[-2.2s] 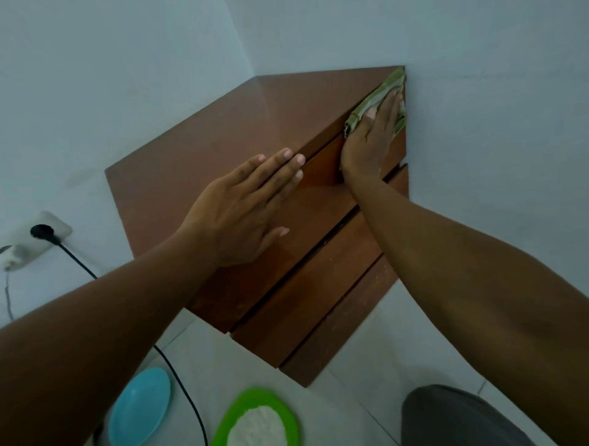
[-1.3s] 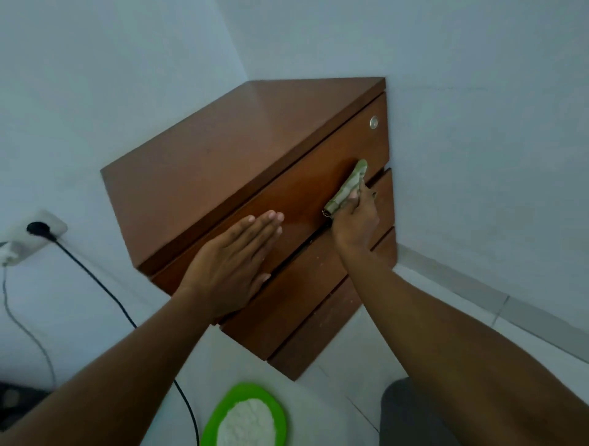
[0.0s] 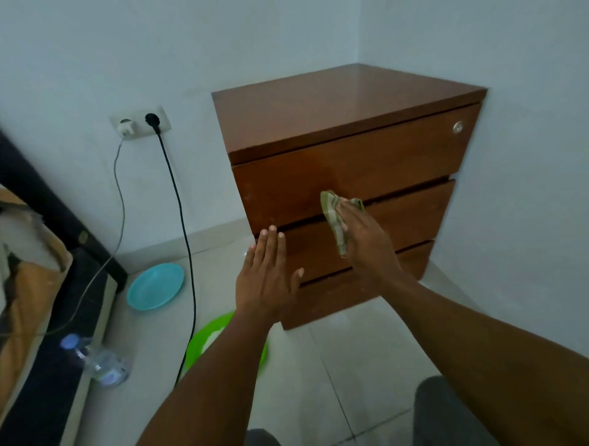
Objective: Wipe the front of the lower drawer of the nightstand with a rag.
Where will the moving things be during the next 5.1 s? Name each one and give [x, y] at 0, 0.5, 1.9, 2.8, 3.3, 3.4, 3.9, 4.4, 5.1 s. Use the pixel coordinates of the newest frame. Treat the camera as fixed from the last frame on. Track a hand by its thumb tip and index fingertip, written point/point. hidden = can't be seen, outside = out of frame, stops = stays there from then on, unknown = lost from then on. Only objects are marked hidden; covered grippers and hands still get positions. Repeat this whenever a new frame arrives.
green striped rag: [334, 217] [341, 232] [326, 234] [298, 242] [319, 238] [333, 234] [410, 207] [440, 193] [409, 199]
wooden middle drawer: [354, 235] [354, 235] [363, 235] [377, 247] [383, 242] [383, 242] [383, 242] [383, 242] [365, 240]
left hand: [301, 265]/[278, 230] [304, 269]/[283, 236] [296, 258]/[271, 224] [295, 274]/[278, 237] [307, 261]/[289, 232] [309, 260]/[290, 232] [387, 233]/[372, 207] [400, 227]/[393, 199] [349, 246]/[360, 215]
right hand: [345, 227]/[343, 204] [351, 242]/[348, 220] [338, 241]/[331, 221] [309, 247]/[301, 227] [326, 242]/[320, 226] [341, 236]/[334, 222] [419, 207]/[414, 196] [448, 193]/[441, 187] [419, 204]/[418, 193]

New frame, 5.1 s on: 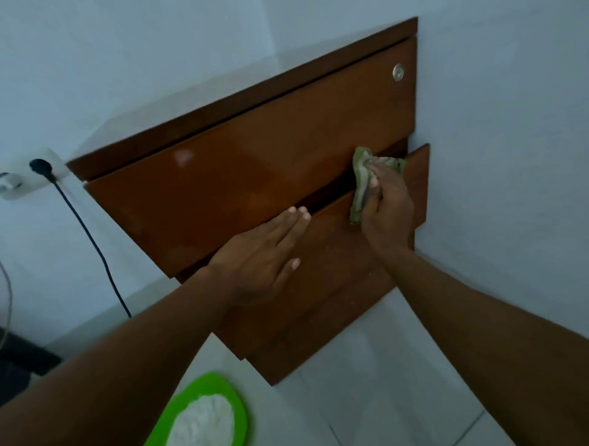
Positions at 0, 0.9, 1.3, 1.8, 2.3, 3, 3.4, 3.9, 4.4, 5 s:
green striped rag: [363, 177] [281, 244] [338, 207] [394, 207] [308, 248] [402, 201] [381, 224] [262, 289] [308, 265] [368, 234]
wooden middle drawer: [327, 244] [311, 239] stops
left hand: [300, 257]/[305, 211] [234, 294]/[242, 254] [286, 276]/[295, 236] [308, 266]/[322, 232] [268, 285]/[278, 248] [308, 271]/[317, 232] [297, 280]/[303, 244] [222, 328]/[235, 290] [234, 330]/[243, 291] [245, 332]/[252, 290]
right hand: [377, 180]/[373, 167] [271, 262]/[294, 237] [332, 219]/[352, 199] [390, 217]/[407, 207] [294, 268]/[311, 248] [391, 212]/[411, 205] [385, 233]/[395, 223] [246, 316]/[262, 290] [291, 281]/[313, 265] [365, 247]/[375, 237]

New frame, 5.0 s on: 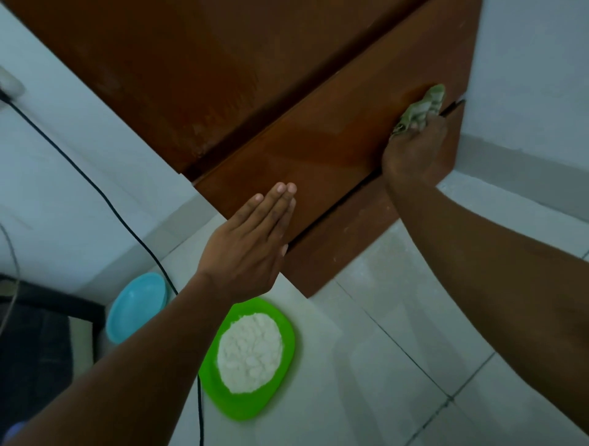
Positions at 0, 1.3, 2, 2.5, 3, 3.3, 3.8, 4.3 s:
green striped rag: [421, 110] [385, 38] [409, 118] [370, 183] [372, 190] [369, 189] [365, 198] [371, 199]
wooden bottom drawer: [364, 216] [364, 216] [364, 216] [364, 216] [364, 216] [364, 216] [374, 208] [386, 215]
left hand: [288, 240]/[289, 191] [330, 171]/[320, 116] [344, 219]/[329, 174] [347, 266]/[321, 227] [346, 256]/[309, 225] [335, 253]/[306, 226] [335, 246]/[305, 227] [343, 244]/[309, 225]
right hand: [418, 127]/[428, 114] [366, 70]/[384, 35] [410, 130]/[420, 110] [379, 194]/[378, 174] [381, 199]/[377, 180] [379, 198]/[374, 179] [376, 208]/[368, 190] [384, 221]/[374, 196]

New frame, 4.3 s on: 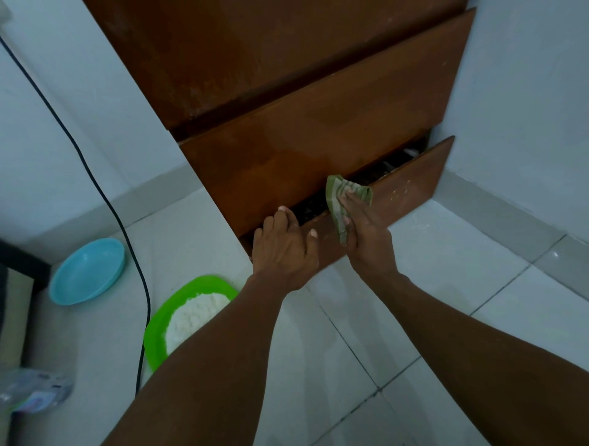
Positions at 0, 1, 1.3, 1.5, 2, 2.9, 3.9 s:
green striped rag: [342, 198] [298, 221] [330, 203] [363, 183] [414, 152] [380, 198] [338, 215]
wooden bottom drawer: [354, 219] [366, 216] [366, 216] [366, 216] [366, 216] [347, 231] [347, 210]
left hand: [309, 233]/[282, 212] [288, 261]/[276, 236] [321, 246]/[306, 224] [344, 229]/[330, 200] [384, 201]/[376, 178] [310, 260]/[323, 225] [300, 250]/[310, 212]
right hand: [350, 220]/[346, 196] [299, 236]/[293, 225] [330, 214]/[323, 205] [362, 191]/[356, 186] [416, 152]/[411, 150] [392, 200]/[390, 194] [347, 218]/[348, 210]

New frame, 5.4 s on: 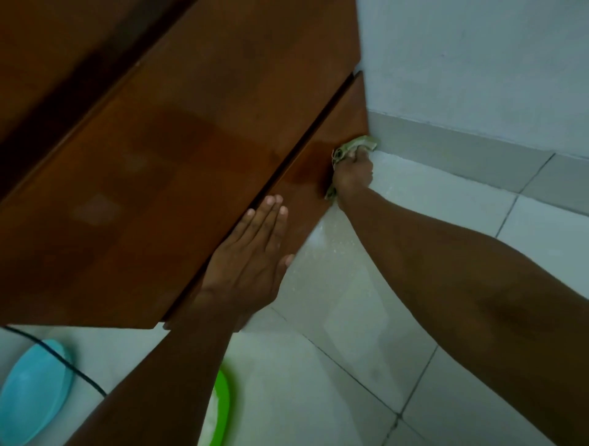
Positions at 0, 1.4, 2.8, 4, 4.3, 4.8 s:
green striped rag: [350, 150] [327, 188] [245, 257] [363, 133] [331, 176] [234, 305]
left hand: [289, 248]/[277, 205] [262, 295]/[252, 256] [204, 357]/[197, 306] [298, 233]/[292, 190] [265, 277]/[260, 235] [199, 372]/[196, 318]
right hand: [355, 154]/[360, 148] [318, 199]/[335, 182] [241, 276]/[254, 245] [357, 139]/[370, 135] [332, 184]/[342, 172] [228, 320]/[237, 292]

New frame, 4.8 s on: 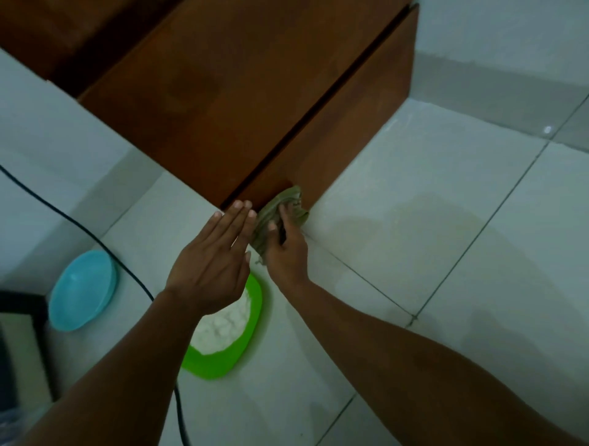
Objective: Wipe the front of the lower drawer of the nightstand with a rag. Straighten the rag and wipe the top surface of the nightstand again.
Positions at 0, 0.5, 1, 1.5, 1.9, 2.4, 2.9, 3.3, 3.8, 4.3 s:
green striped rag: [277, 212] [313, 183] [375, 115] [360, 117] [354, 113] [391, 125] [344, 47] [330, 129] [345, 98] outside
left hand: [251, 250]/[249, 210] [271, 227]/[270, 192] [300, 194]/[299, 161] [327, 171]/[313, 139] [331, 163]/[308, 125] [343, 126]/[308, 76] [344, 40]/[318, 28] [294, 10]/[289, 21] outside/[286, 10] outside
right hand: [272, 222]/[280, 203] [299, 190]/[318, 178] [370, 121]/[382, 113] [382, 100]/[381, 101] [369, 79]/[361, 79] [367, 18]/[347, 10] outside outside/[350, 37] [360, 29]/[341, 51] outside

